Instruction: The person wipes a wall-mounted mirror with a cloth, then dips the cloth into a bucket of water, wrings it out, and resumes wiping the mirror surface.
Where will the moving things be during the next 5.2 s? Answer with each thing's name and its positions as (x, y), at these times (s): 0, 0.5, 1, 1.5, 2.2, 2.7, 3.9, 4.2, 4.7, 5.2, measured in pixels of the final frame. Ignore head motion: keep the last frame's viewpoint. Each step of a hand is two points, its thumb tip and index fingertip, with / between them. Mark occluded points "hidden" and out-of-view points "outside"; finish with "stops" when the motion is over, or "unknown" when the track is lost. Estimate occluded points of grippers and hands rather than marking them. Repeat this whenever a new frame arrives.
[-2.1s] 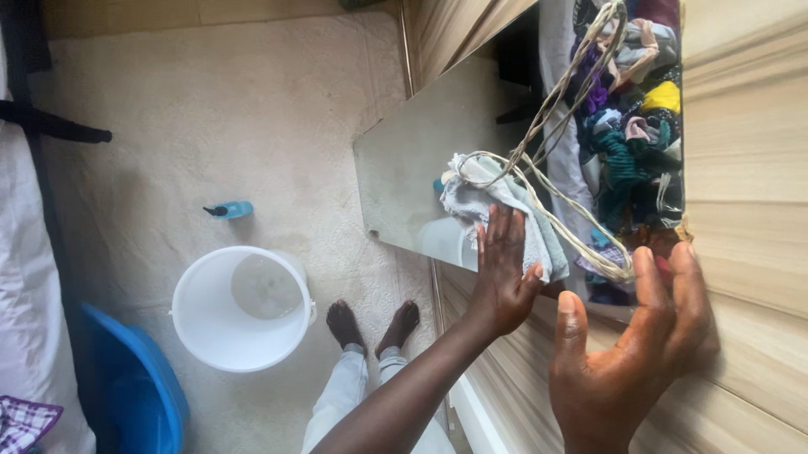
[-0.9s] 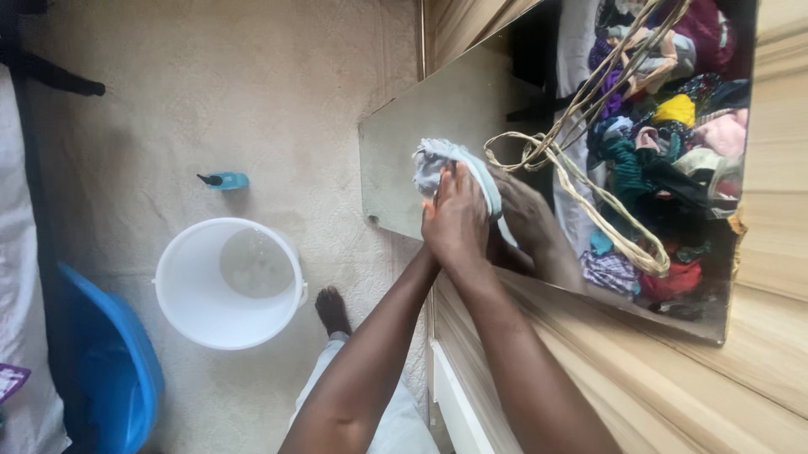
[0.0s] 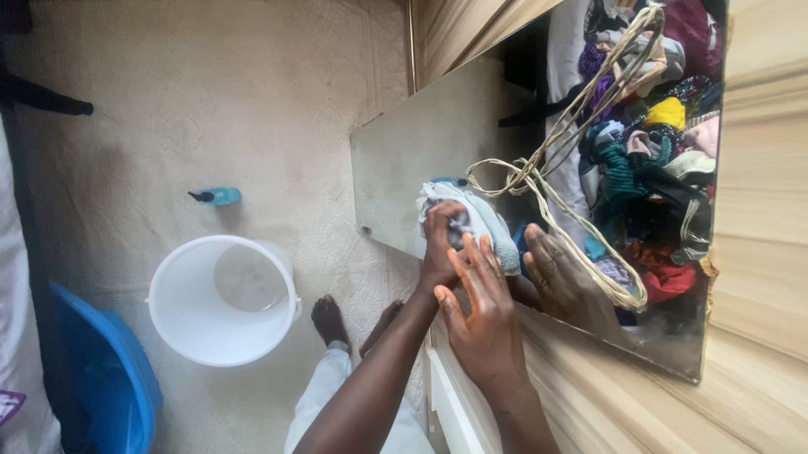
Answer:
light blue-grey cloth: (467, 222) (486, 224) (511, 173) (494, 110) (458, 149) (453, 204) (439, 225) (434, 221) (425, 221) (466, 230)
left hand: (485, 244)/(464, 209) (527, 268)/(499, 202) (544, 203)/(525, 146) (524, 113)/(492, 52) (475, 146)/(446, 109) (461, 196)/(436, 163) (454, 240)/(433, 208) (452, 237)/(430, 207) (449, 221)/(428, 198) (500, 249)/(458, 212)
right hand: (442, 290)/(454, 249) (504, 284)/(505, 263) (489, 283)/(492, 256) (468, 281)/(473, 252) (470, 274)/(480, 237) (465, 274)/(472, 236) (422, 256)/(426, 236) (424, 262)/(430, 240) (422, 261)/(433, 235) (454, 279)/(467, 245)

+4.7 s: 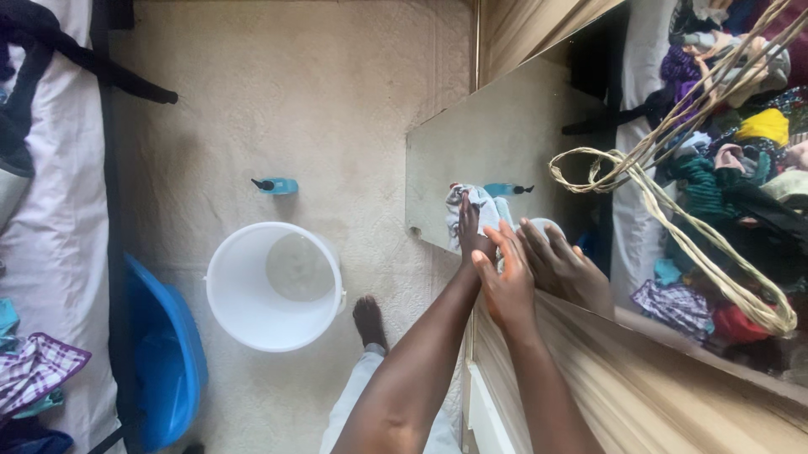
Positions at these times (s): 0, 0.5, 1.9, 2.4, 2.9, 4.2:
light blue-grey cloth: (475, 217) (521, 227) (513, 111) (490, 164) (497, 217) (511, 196)
left hand: (500, 218)/(479, 194) (557, 250)/(514, 208) (525, 115)/(505, 71) (500, 181)/(500, 143) (525, 244)/(506, 199) (527, 221)/(503, 171)
right hand: (475, 254)/(487, 229) (511, 274)/(527, 241) (449, 155)/(467, 137) (439, 197)/(456, 178) (459, 246)/(477, 217) (456, 231)/(483, 193)

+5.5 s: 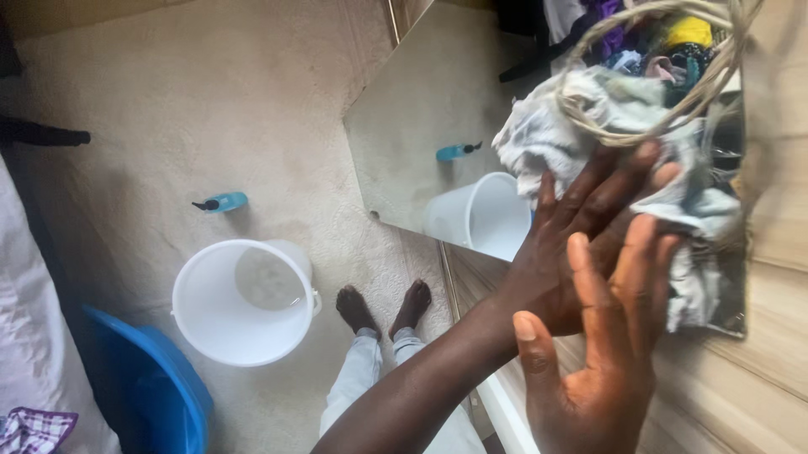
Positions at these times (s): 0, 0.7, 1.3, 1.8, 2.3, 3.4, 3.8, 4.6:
light blue-grey cloth: (612, 158) (589, 167) (524, 169) (486, 173) (474, 174) (421, 125) (433, 182) (407, 79)
left hand: (651, 274)/(657, 193) (607, 226)/(610, 163) (535, 196)/(523, 145) (493, 192)/(474, 146) (469, 184)/(456, 140) (437, 238)/(416, 207) (433, 226)/(422, 219) (430, 219)/(436, 225)
right hand: (520, 317)/(578, 245) (487, 280)/(537, 219) (446, 256)/(486, 193) (426, 245)/(460, 187) (422, 203)/(417, 178) (417, 135)/(408, 109) (422, 210)/(411, 187) (402, 104)/(393, 73)

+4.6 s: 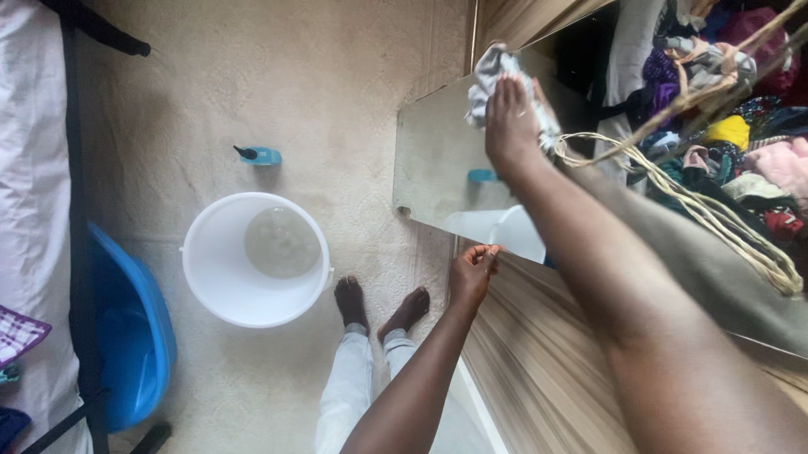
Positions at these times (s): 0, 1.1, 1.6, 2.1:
light blue-grey cloth: (508, 101) (478, 135) (477, 235) (469, 213)
left hand: (496, 247)/(497, 254) (495, 252)/(494, 256) (490, 258)/(496, 255) (487, 264)/(479, 250)
right hand: (494, 123)/(495, 91) (472, 154)/(476, 142) (497, 254)/(500, 250) (476, 234)/(475, 204)

